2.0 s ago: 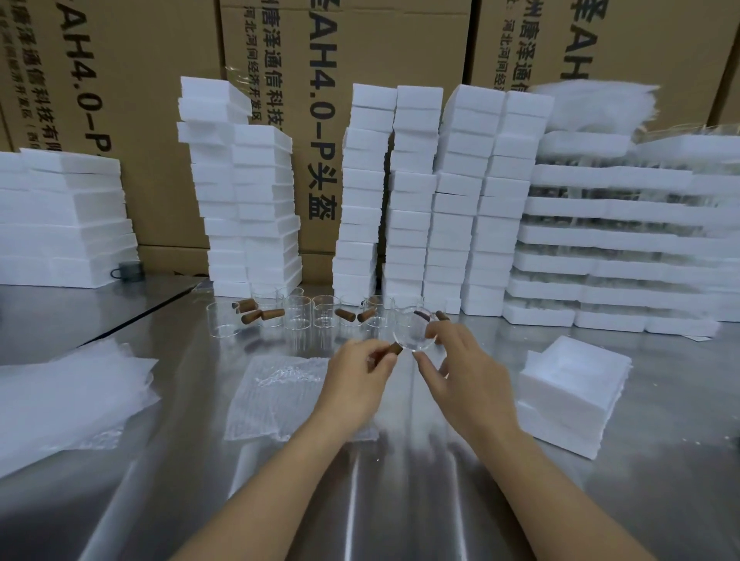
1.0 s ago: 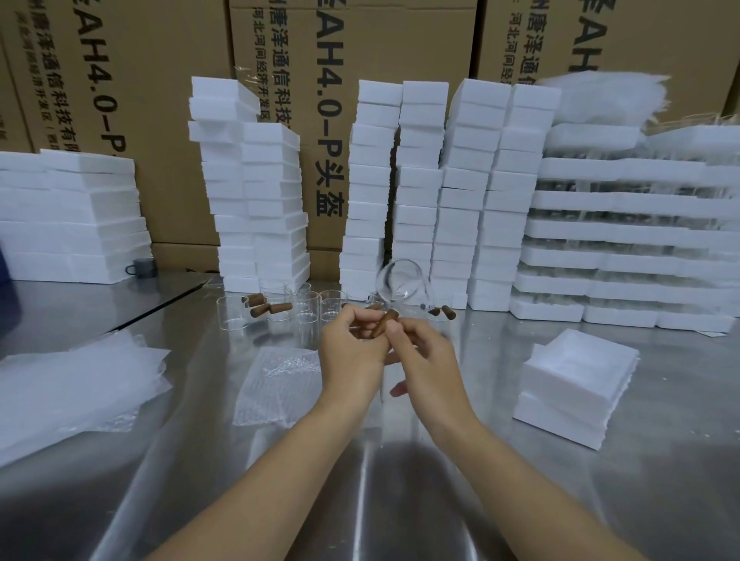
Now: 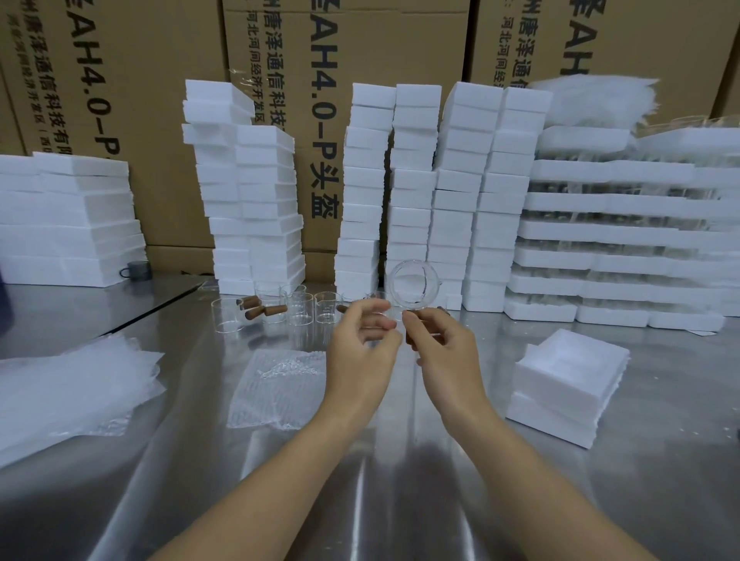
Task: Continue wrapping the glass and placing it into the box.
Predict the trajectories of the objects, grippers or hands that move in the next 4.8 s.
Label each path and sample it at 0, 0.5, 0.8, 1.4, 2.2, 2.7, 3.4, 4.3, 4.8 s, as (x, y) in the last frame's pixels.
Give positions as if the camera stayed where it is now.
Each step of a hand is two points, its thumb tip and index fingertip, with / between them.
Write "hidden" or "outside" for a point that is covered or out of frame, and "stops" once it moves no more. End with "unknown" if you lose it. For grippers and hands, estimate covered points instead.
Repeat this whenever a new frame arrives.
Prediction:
glass cup with wooden handle: (412, 286) (404, 299) (394, 301) (389, 308) (389, 308) (403, 315) (412, 307) (392, 327) (388, 340)
bubble wrap bag: (286, 390) (286, 390) (286, 390) (286, 390) (286, 390) (286, 390) (286, 390) (301, 388) (331, 338)
left hand: (398, 327)/(391, 305) (390, 298)/(383, 300) (380, 306)/(388, 308) (366, 310)/(388, 326) (371, 304)/(402, 325) (381, 304)/(404, 335) (374, 351)/(348, 367) (349, 335)/(347, 357) (392, 328)/(394, 329)
right hand: (409, 313)/(401, 320) (427, 315)/(424, 301) (428, 316)/(448, 279) (394, 330)/(414, 290) (391, 331)/(414, 290) (387, 334)/(410, 287) (427, 324)/(414, 347) (409, 337)/(402, 363) (401, 346)/(398, 371)

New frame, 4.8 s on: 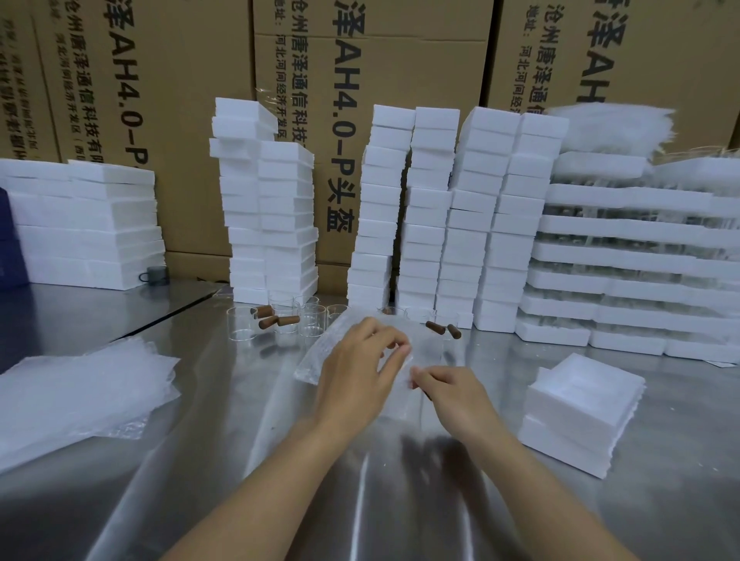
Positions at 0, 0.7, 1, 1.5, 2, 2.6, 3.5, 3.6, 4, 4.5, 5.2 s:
glass cup with wooden handle: (400, 356) (402, 343) (397, 345) (397, 348) (395, 348) (388, 347) (361, 331) (356, 329) (359, 341) (366, 339) (389, 350)
bubble wrap bag: (347, 353) (386, 327) (392, 339) (406, 347) (409, 353) (403, 347) (380, 334) (375, 332) (388, 338) (395, 333) (412, 348)
left hand: (405, 344)/(407, 346) (348, 309)/(327, 274) (374, 323)/(360, 297) (406, 345)/(394, 328) (410, 335)/(409, 331) (391, 315)/(394, 319) (351, 297)/(367, 306) (348, 296)/(363, 306) (360, 310)/(366, 318) (371, 306)/(374, 311) (392, 321)/(389, 319)
right hand: (413, 363)/(409, 388) (427, 387)/(415, 374) (403, 365)/(399, 357) (398, 364)/(389, 353) (397, 372)/(388, 362) (405, 344)/(406, 325) (402, 379)/(401, 389) (415, 373)/(413, 379) (459, 333)/(453, 346) (380, 388)/(387, 385) (407, 352)/(406, 362)

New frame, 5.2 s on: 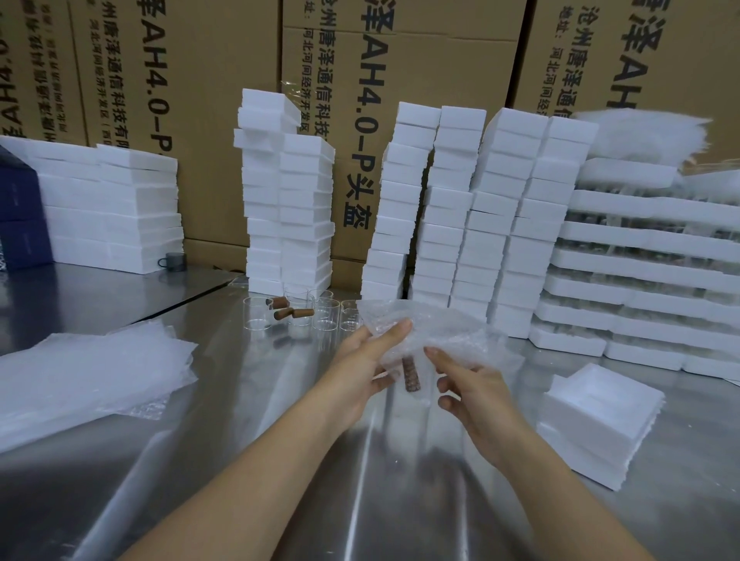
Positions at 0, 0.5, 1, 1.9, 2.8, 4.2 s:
glass cup with wooden handle: (406, 348) (419, 360) (406, 365) (410, 350) stops
bubble wrap bag: (434, 347) (448, 346) (424, 357) (420, 344) (408, 351) (407, 350)
left hand: (411, 320)/(407, 317) (431, 336)/(429, 342) (430, 342)/(414, 349) (416, 326)/(413, 331) (420, 328)/(414, 330) (417, 333)/(414, 329)
right hand: (425, 351)/(422, 361) (438, 361)/(439, 351) (428, 356)/(417, 358) (445, 342)/(437, 337) (444, 364)/(425, 334) (425, 364)/(427, 342)

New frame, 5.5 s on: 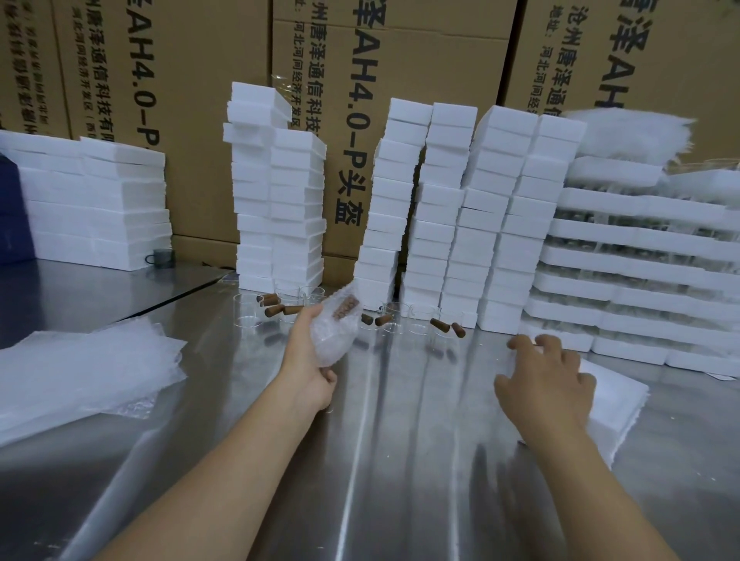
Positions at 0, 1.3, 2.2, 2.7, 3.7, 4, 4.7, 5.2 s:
glass cup with wooden handle: (333, 331) (388, 351) (379, 361) (384, 367) (385, 373) stops
bubble wrap bag: (334, 329) (388, 349) (378, 358) (385, 364) (386, 372) stops
white foam box base: (601, 399) (388, 397) (390, 393) (388, 392) (398, 402) stops
white foam box lid: (601, 451) (601, 451) (601, 451) (601, 451) (587, 430) (507, 341) (438, 310) (427, 329)
left hand: (329, 309)/(335, 324) (398, 347)/(375, 329) (390, 349)/(371, 323) (375, 346)/(377, 337) (342, 309)/(363, 330) (340, 302)/(348, 312) (447, 352)/(420, 291) (388, 340)/(390, 298)
right hand: (510, 376)/(515, 344) (434, 401)/(402, 384) (422, 400)/(408, 379) (409, 399)/(409, 370) (553, 400)/(555, 374) (513, 342)/(510, 313) (464, 316)/(495, 280) (497, 306)/(480, 311)

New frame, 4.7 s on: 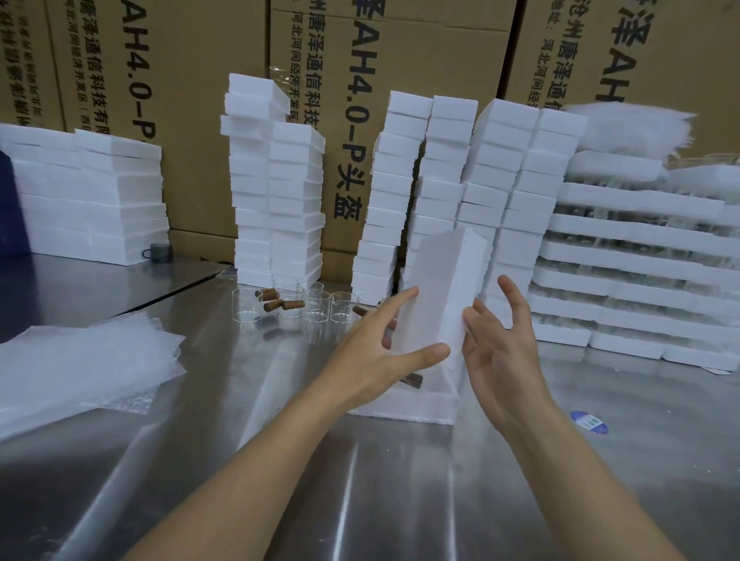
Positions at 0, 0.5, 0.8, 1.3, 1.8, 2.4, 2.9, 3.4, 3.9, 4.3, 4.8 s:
white foam box base: (405, 399) (405, 399) (405, 399) (405, 399) (395, 402) (394, 403) (395, 402) (392, 402) (395, 397) (383, 390) (403, 408)
white foam box lid: (442, 303) (425, 323) (413, 352) (402, 359) stops
left hand: (448, 346)/(420, 285) (389, 335)/(391, 292) (374, 353)/(389, 318) (370, 342)/(380, 321) (361, 339)/(359, 315) (357, 334)/(351, 317) (361, 337)/(349, 317) (361, 335)/(350, 319) (369, 334)/(367, 346) (365, 314)/(362, 315) (347, 297)/(347, 308)
right hand: (464, 311)/(495, 275) (497, 300)/(480, 306) (460, 331)/(457, 357) (450, 347)/(462, 368) (446, 352)/(445, 362) (444, 356)/(455, 368) (442, 356)/(453, 369) (442, 356)/(433, 355) (446, 356)/(437, 357) (438, 356)/(420, 360) (414, 359)/(399, 350)

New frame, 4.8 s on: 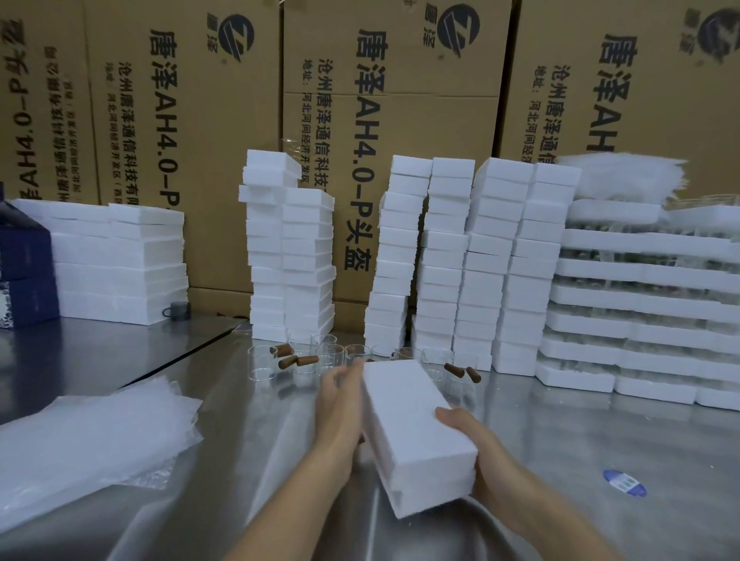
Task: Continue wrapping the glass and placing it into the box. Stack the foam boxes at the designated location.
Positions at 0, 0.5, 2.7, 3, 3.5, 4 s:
white foam box base: (422, 484) (436, 449) hidden hidden hidden hidden
white foam box lid: (416, 422) (441, 389) hidden hidden hidden hidden
left hand: (360, 356)/(360, 366) (418, 374)/(417, 377) unknown
right hand: (430, 421)/(415, 409) (458, 389)/(455, 372) unknown

